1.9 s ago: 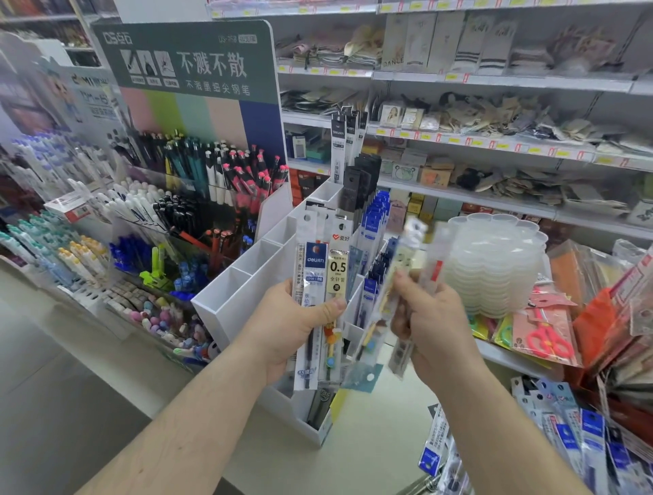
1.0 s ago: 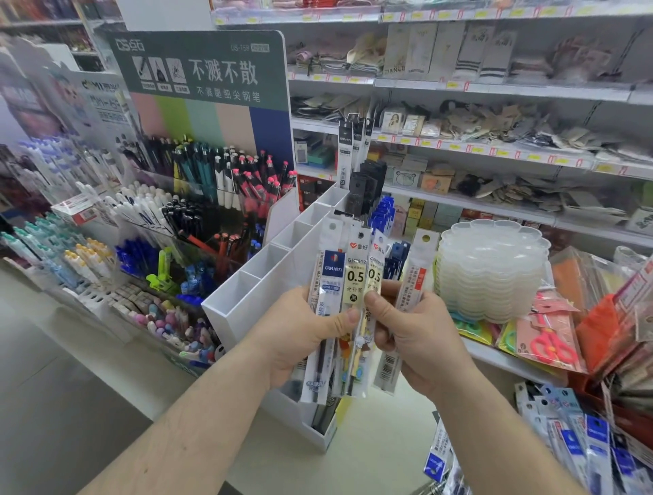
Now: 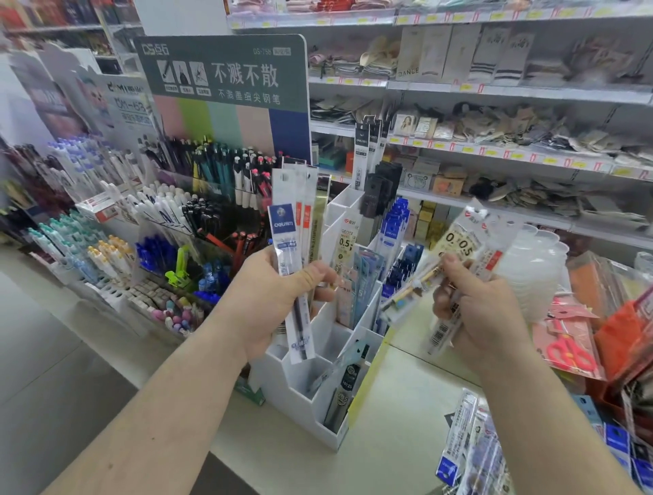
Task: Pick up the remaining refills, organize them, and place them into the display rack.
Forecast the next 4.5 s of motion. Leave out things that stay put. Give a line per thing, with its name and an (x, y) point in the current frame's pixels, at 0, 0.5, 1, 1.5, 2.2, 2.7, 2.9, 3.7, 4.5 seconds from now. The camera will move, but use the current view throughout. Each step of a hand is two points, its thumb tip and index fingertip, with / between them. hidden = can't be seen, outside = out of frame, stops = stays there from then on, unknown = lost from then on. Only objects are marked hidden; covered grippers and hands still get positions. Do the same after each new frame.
small bunch of packaged pen refills: (298, 255) (285, 255) (283, 259) (289, 261) (294, 253) (291, 252) (293, 253) (318, 268) (349, 285)
pair of cream 0.5 refill packs: (434, 265) (417, 241) (347, 233) (332, 247) (336, 252) (340, 246) (338, 249) (323, 236) (323, 236)
white refill pack with red label: (471, 288) (456, 263) (362, 220) (395, 262) (358, 217) (374, 207) (362, 210) (388, 262) (347, 266)
blue-label Deli refill pack: (291, 270) (278, 269) (277, 272) (285, 276) (290, 264) (287, 263) (288, 264) (317, 273) (357, 303)
left hand: (324, 261)/(323, 251) (310, 256)/(309, 244) (310, 260)/(308, 247) (316, 264)/(315, 254) (320, 250)/(319, 251) (317, 250)/(316, 247) (319, 251)/(318, 250) (346, 259)/(343, 261) (376, 302)/(388, 282)
right hand: (440, 256)/(444, 266) (415, 240)/(415, 247) (337, 239)/(340, 238) (384, 209)/(357, 246) (328, 234)/(337, 245) (356, 231)/(360, 232) (346, 229)/(354, 235) (384, 246)/(354, 248) (360, 265)/(365, 270)

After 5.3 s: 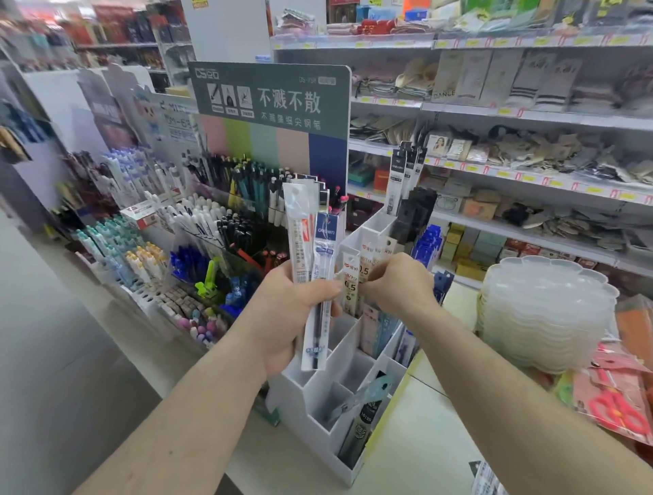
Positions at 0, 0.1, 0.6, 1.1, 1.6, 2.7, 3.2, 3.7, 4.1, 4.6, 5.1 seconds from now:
small bunch of packaged pen refills: (309, 267) (313, 273) (343, 291) (370, 302) (361, 295) (362, 312) (394, 331) (375, 327) (369, 328) (361, 317) (359, 324)
white refill pack with red label: (302, 263) (307, 269) (339, 286) (374, 306) (367, 296) (373, 313) (409, 335) (428, 340) (440, 336) (463, 329) hidden
blue-label Deli refill pack: (321, 286) (325, 291) (358, 307) (420, 323) (486, 309) (427, 317) hidden hidden hidden hidden hidden
bunch of cream 0.5 refill packs: hidden hidden hidden hidden hidden hidden hidden (412, 340) (419, 336) (438, 345) (442, 346)
gold and black refill pack: hidden hidden hidden hidden hidden hidden hidden hidden (387, 319) (370, 334) (366, 330)
left hand: (340, 283)/(340, 266) (345, 290)/(344, 273) (384, 319)/(376, 283) (380, 330)/(391, 308) (377, 318)/(376, 287) (381, 337)/(377, 311) (408, 355)/(417, 333) (394, 344)/(404, 331) (405, 351)/(402, 333) (386, 322)/(388, 329) (395, 334)/(394, 343)
right hand: (363, 287)/(362, 291) (364, 287)/(365, 292) (350, 285)/(363, 289) (416, 289)/(407, 304) (495, 293)/(486, 308) (443, 327)/(440, 328) (397, 321)/(402, 319) (414, 318)/(406, 316) (422, 306)/(413, 300) (431, 304)/(425, 308) (432, 309)/(418, 325)

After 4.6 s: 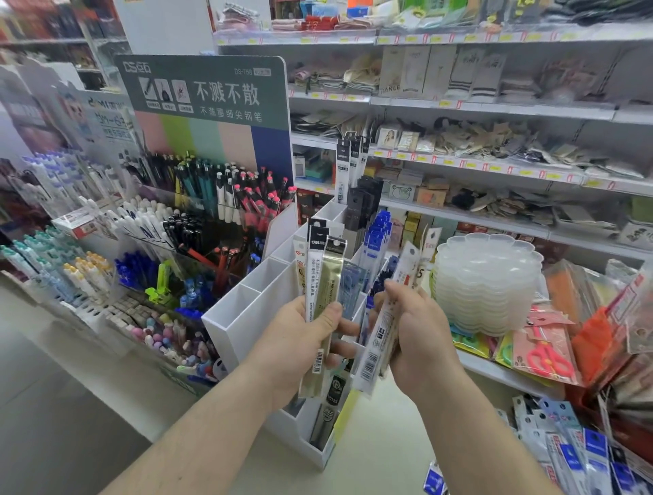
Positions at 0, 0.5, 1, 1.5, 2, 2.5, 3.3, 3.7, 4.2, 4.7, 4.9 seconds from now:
small bunch of packaged pen refills: (314, 301) (313, 308) (318, 311) (304, 315) (302, 315) (306, 320) (230, 288) (252, 297) (269, 306) (311, 317) (310, 317)
bunch of cream 0.5 refill packs: (388, 318) (389, 317) (363, 315) (361, 316) (360, 308) (350, 313) (356, 252) (334, 249) (320, 265) stops
gold and black refill pack: (324, 316) (320, 313) (313, 320) (303, 328) (303, 327) (305, 334) (241, 302) (260, 308) (275, 318) (313, 335) (330, 336)
left hand: (338, 303)/(342, 309) (347, 313)/(347, 321) (358, 334)/(353, 322) (336, 324)/(341, 315) (346, 342)/(336, 317) (338, 321)/(336, 329) (263, 289)/(272, 287) (283, 296)/(292, 297) (297, 303)/(306, 304) (330, 326)/(341, 330) (325, 320)/(346, 324)
right hand: (379, 282)/(374, 286) (378, 285)/(366, 301) (349, 280)/(345, 281) (364, 296)/(350, 295) (376, 285)/(362, 279) (356, 279)/(342, 295) (347, 236)/(351, 247) (319, 240)/(327, 245) (301, 279)/(322, 278) (309, 300)/(319, 317) (340, 300)/(329, 308)

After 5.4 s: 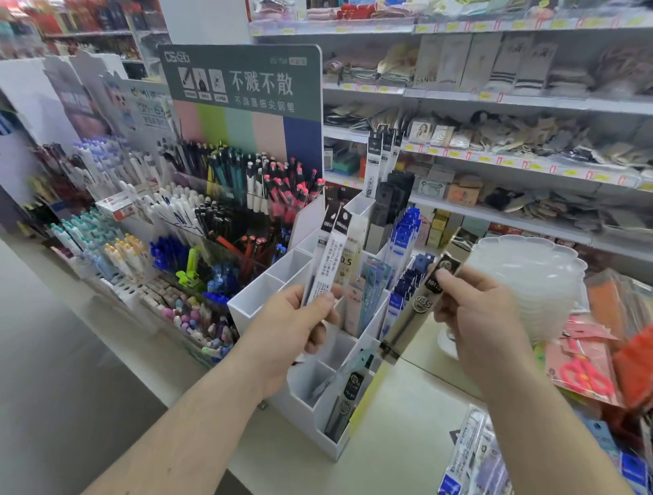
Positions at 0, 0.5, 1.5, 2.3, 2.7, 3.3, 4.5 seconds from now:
small bunch of packaged pen refills: (321, 278) (322, 293) (322, 296) (350, 297) (420, 166) (367, 181) hidden
gold and black refill pack: (423, 298) (352, 397) stops
left hand: (328, 294)/(340, 292) (321, 300)/(333, 296) (327, 304)/(331, 299) (343, 302)/(365, 301) (324, 234)/(328, 215) (327, 237)/(333, 226) outside/(495, 438)
right hand: (434, 274)/(427, 279) (357, 392)/(363, 405) (376, 286)/(377, 274) (351, 282)/(356, 283) (418, 162)/(412, 167) (362, 179)/(371, 186) outside

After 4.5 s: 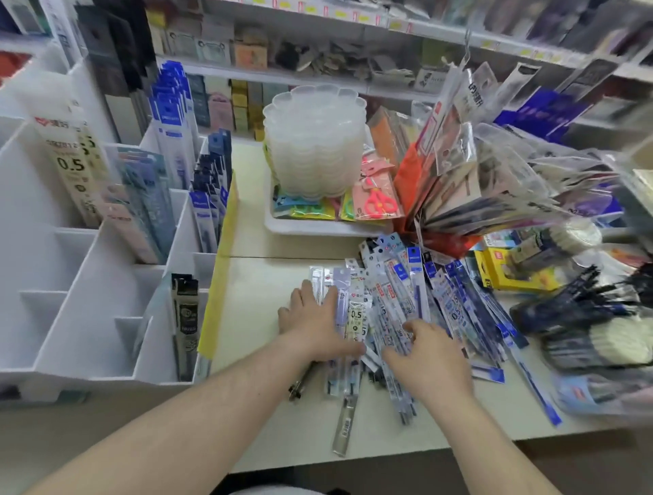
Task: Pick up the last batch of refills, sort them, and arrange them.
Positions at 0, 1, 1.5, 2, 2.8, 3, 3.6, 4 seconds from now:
thick bundle of assorted refill packs: (347, 327) (315, 315) (318, 308) (311, 301) (306, 298) (303, 305) (291, 247) (306, 242)
dark gray Deli refill pack: hidden hidden hidden hidden hidden hidden (295, 185) (317, 198)
left hand: (364, 347)/(334, 284) (303, 330)/(277, 282) (320, 337)/(282, 272) (320, 335)/(268, 273) (313, 331)/(285, 295) (289, 326)/(287, 306) (312, 266)/(297, 227) (327, 283)/(305, 236)
right hand: (380, 343)/(404, 320) (357, 326)/(359, 323) (377, 312)/(380, 318) (312, 320)/(352, 291) (355, 309)/(354, 291) (355, 309)/(359, 292) (297, 319)/(293, 268) (294, 295)/(292, 254)

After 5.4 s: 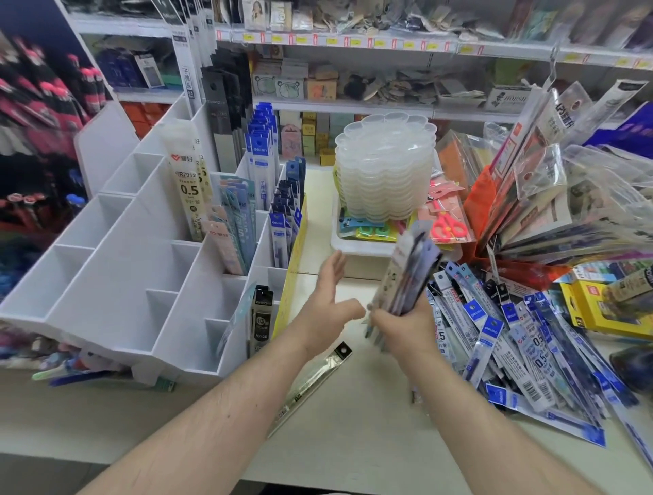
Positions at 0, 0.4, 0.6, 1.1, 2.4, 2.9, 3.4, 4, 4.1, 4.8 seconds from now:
thick bundle of assorted refill packs: (403, 286) (431, 311) (425, 311) (348, 307) (279, 217) (34, 158) outside outside (2, 164) (19, 156)
gold and black refill pack: (309, 388) (319, 391) (320, 374) hidden hidden hidden hidden hidden hidden hidden
dark gray Deli refill pack: hidden hidden hidden hidden (306, 183) (86, 124) outside (89, 65) (142, 75) (99, 62)
left hand: (363, 312)/(346, 258) (314, 399)/(311, 362) (325, 357)/(324, 354) (373, 333)/(355, 301) (324, 232)/(321, 212) (67, 186)/(120, 136) outside/(43, 148) outside/(40, 143) (13, 172)/(55, 148) (50, 172)/(77, 122)
right hand: (366, 312)/(378, 286) (400, 336)/(400, 303) (385, 338)/(395, 309) (337, 337)/(341, 298) (283, 300)/(279, 291) (37, 99)/(38, 121) outside (26, 118)/(45, 140) (100, 144)/(100, 156) (49, 136)/(44, 95)

